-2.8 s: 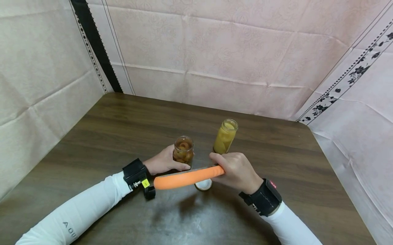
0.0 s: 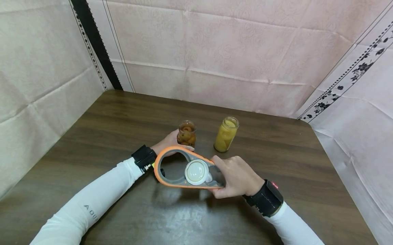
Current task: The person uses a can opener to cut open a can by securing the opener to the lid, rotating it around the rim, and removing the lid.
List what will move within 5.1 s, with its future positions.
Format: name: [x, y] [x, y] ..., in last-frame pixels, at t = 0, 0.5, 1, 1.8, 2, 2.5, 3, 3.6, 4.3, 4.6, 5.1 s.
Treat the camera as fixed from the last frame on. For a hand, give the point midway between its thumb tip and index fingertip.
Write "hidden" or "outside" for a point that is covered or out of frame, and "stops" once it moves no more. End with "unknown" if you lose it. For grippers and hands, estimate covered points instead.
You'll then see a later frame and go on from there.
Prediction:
orange and gray jar opener: [196, 171] [198, 173] [201, 171] [213, 168] [213, 169] [221, 170] [227, 173] [227, 175] stops
white jar lid with ringed underside: [196, 172] [198, 174] [202, 171] [213, 167] [214, 168] [222, 168] [228, 170] [229, 172] [232, 171] [233, 171] [239, 187]
right hand: [211, 178] [212, 179] [212, 172] [224, 167] [228, 166] [233, 168] [236, 174] [238, 176] [242, 178] stops

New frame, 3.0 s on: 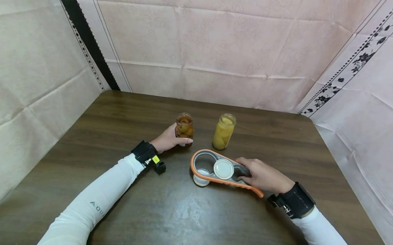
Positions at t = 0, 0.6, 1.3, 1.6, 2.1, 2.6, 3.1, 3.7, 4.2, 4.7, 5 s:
orange and gray jar opener: [225, 171] [226, 174] [229, 174] [229, 174] [229, 174] [231, 170] [235, 165] [241, 161] [247, 158] [253, 157] [256, 157]
white jar lid with ringed underside: [223, 169] [225, 170] [229, 169] [229, 169] [235, 186] stops
right hand: [234, 172] [236, 174] [241, 176] [242, 176] [242, 176] [244, 172] [244, 169] [251, 170] [258, 165] [264, 161] [266, 161]

